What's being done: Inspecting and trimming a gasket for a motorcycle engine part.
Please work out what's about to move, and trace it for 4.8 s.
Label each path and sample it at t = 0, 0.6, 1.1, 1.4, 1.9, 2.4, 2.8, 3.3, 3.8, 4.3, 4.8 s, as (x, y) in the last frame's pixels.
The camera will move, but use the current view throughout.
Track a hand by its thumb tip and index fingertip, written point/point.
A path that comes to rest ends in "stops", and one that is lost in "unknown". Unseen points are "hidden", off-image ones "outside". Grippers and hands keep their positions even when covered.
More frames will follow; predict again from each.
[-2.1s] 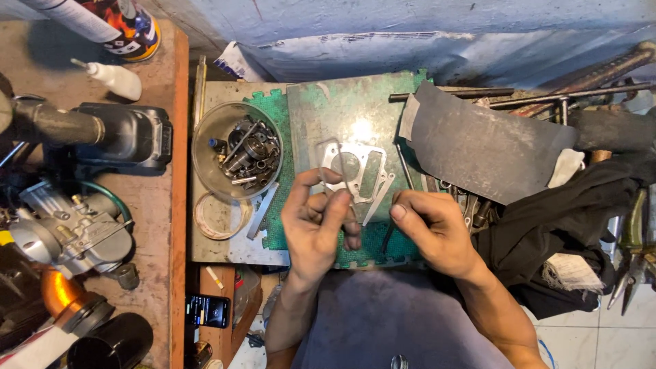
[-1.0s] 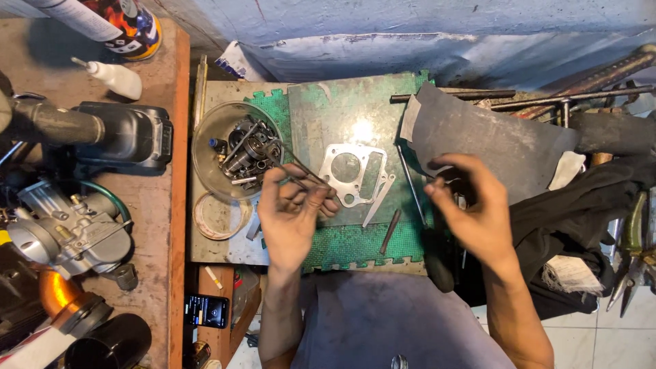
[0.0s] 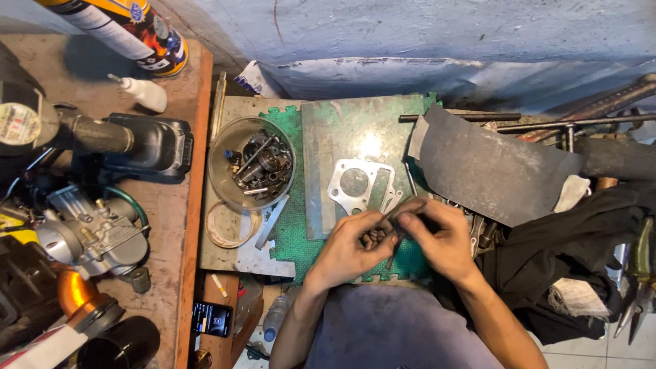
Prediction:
rectangular black rubber seal: (398, 215) (379, 214) (358, 204) (384, 195) (425, 182) (411, 186) (397, 194) (392, 203) (417, 207) (400, 195) (395, 193)
grey metal cylinder gasket: (361, 186) (361, 186) (361, 186) (361, 186) (373, 192) (372, 201) (380, 212) (383, 222) (385, 212) stops
left hand: (396, 241)/(394, 232) (383, 218)/(387, 209) (332, 188)/(341, 189) (331, 183)/(337, 181) (367, 235)/(369, 166) (376, 224)/(349, 184) (369, 204)/(370, 186) (341, 196)/(361, 204) (338, 183)/(355, 191) (356, 197)/(367, 187) (366, 197)/(364, 191)
right hand: (403, 218)/(400, 214) (387, 234)/(393, 231) (404, 220)/(402, 213) (421, 212)/(421, 209) (444, 208)/(442, 206) (433, 208)/(432, 204) (428, 213)/(427, 209) (436, 221)/(438, 217) (464, 212)/(465, 205) (433, 222)/(436, 213) (431, 225)/(427, 206)

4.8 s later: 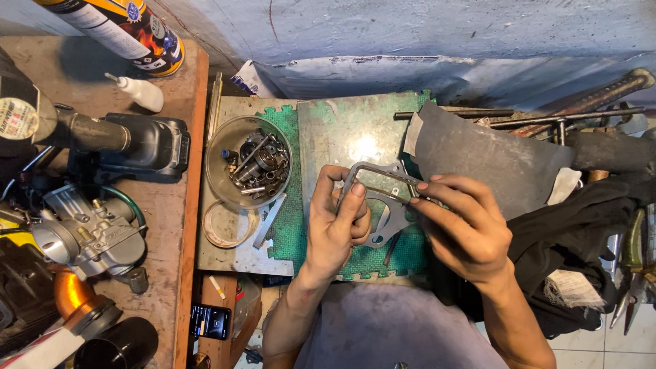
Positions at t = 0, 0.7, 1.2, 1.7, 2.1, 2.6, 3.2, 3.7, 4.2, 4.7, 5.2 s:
rectangular black rubber seal: (386, 184) (384, 183) (384, 193) (389, 194) (389, 204) (396, 197) (396, 199) (403, 202) stops
grey metal cylinder gasket: (377, 203) (378, 204) (380, 211) (380, 210) (381, 216) (384, 211) (384, 218) (389, 221) stops
left hand: (358, 189)/(356, 184) (350, 185)/(351, 181) (363, 197)/(360, 191) (357, 192)/(357, 190) (361, 198)/(364, 195) (373, 202)/(379, 193) (386, 209)/(380, 208) (388, 211)/(378, 211) (390, 213)/(388, 204) (397, 214)/(388, 209) (389, 211)/(391, 202)
right hand: (421, 216)/(417, 196) (419, 199)/(425, 176) (416, 197)/(415, 190) (420, 224)/(414, 206) (440, 231)/(431, 220) (431, 233)/(438, 227) (413, 210)/(407, 189) (411, 201)/(424, 175) (414, 209)/(413, 198) (411, 208)/(409, 198) (413, 209)/(415, 195)

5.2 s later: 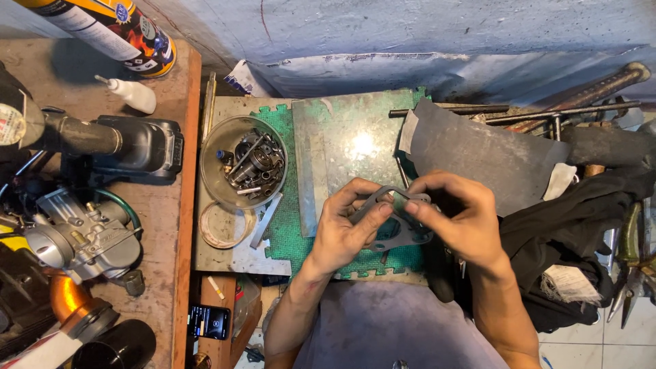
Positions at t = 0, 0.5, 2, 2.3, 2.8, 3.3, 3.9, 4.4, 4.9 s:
rectangular black rubber seal: (398, 202) (398, 203) (391, 192) (391, 190) (389, 186) (374, 180) (376, 178) (372, 186) (371, 192)
grey metal cylinder gasket: (387, 220) (390, 218) (388, 211) (387, 210) (387, 207) (373, 201) (374, 203) (372, 208) (369, 211)
left hand: (386, 209)/(388, 199) (387, 213)/(389, 201) (342, 185)/(347, 175) (342, 183)/(348, 174) (359, 194)/(351, 171) (339, 182)/(334, 162) (349, 184)/(340, 163) (338, 188)/(335, 172) (333, 189)/(331, 172)
right hand: (410, 207)/(412, 193) (416, 200)/(404, 196) (414, 193)/(428, 166) (414, 192)/(429, 162) (412, 183)/(430, 155) (416, 188)/(416, 170) (414, 184)/(419, 163) (403, 201)/(412, 164) (411, 199)/(410, 176)

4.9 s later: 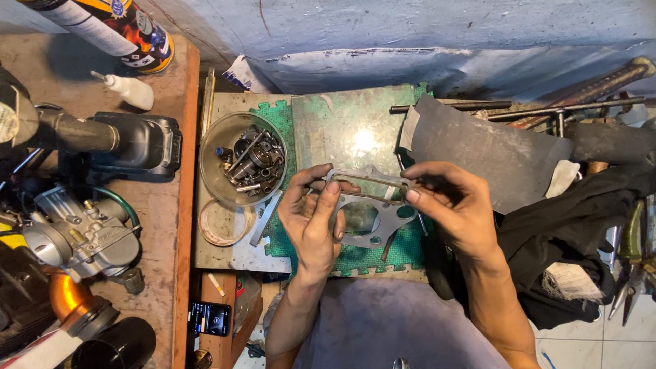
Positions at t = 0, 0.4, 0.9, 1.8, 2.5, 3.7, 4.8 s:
left hand: (331, 186)/(330, 169) (329, 182)/(327, 165) (332, 183)/(328, 164) (352, 189)/(336, 162) (349, 192)/(334, 166) (341, 195)/(329, 167) (365, 197)/(363, 184)
right hand: (411, 196)/(410, 173) (406, 196)/(407, 168) (404, 195)/(410, 170) (403, 192)/(414, 171) (403, 196)/(409, 177) (415, 206)/(414, 184) (392, 190)/(399, 171)

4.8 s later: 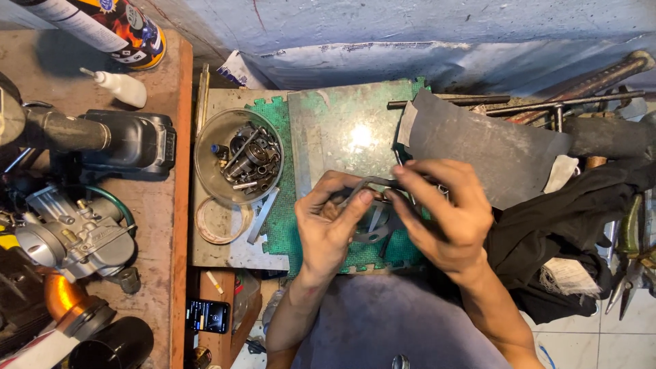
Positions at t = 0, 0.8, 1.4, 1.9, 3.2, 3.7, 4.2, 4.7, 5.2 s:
rectangular black rubber seal: (382, 192) (375, 180) (364, 183) (373, 184) (373, 181) (372, 183) (372, 186) (371, 185) (383, 166)
grey metal cylinder gasket: (373, 212) (369, 197) (361, 200) (370, 197) (368, 196) (368, 199) (366, 202) (364, 202) (366, 186)
left hand: (366, 196)/(364, 183) (340, 187)/(339, 173) (328, 190)/(324, 175) (345, 192)/(348, 183) (345, 185)/(344, 174) (328, 185)/(334, 171) (346, 196)/(339, 172) (350, 193)/(341, 171) (324, 191)/(342, 153)
right hand: (393, 190)/(400, 170) (426, 181)/(427, 164) (409, 201)/(408, 172) (405, 198)/(408, 161) (403, 195)/(409, 172) (409, 195)/(410, 175) (405, 202)/(408, 173) (405, 199)/(411, 182) (419, 189)/(423, 173)

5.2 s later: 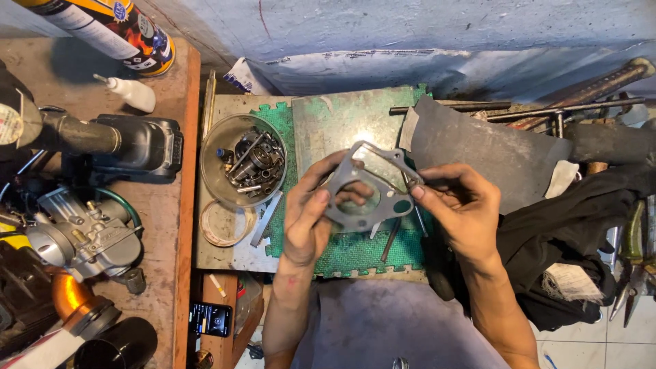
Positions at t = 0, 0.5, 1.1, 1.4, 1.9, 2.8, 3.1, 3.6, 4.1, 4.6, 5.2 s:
rectangular black rubber seal: (385, 168) (378, 180) (397, 209) (396, 212) (399, 201) (394, 200) (393, 201) (392, 202) (385, 190) (426, 193) (410, 203)
grey metal cylinder gasket: (369, 188) (366, 196) (379, 218) (377, 220) (368, 202) (365, 203) (364, 203) (364, 204) (355, 193) (399, 190) (382, 199)
black cloth: (562, 231) (562, 231) (562, 231) (562, 231) (562, 231) (562, 231) (562, 231) (562, 231) (562, 231) (562, 231) (621, 306)
left hand: (327, 192)/(346, 155) (354, 184)/(349, 179) (386, 213)/(385, 202) (382, 211)/(381, 201) (342, 183)/(350, 164) (367, 191)/(367, 180) (368, 195)/(369, 183) (367, 196)/(368, 185) (357, 188)/(358, 178) (395, 183)/(396, 173) (383, 192)/(383, 185)
right hand: (420, 191)/(425, 175) (409, 200)/(418, 187) (412, 202)/(412, 192) (412, 207)/(409, 194) (417, 188)/(417, 177) (409, 189)/(410, 175) (411, 187)/(412, 171) (409, 190)/(412, 180) (621, 227)/(622, 224) (627, 279)/outside outside

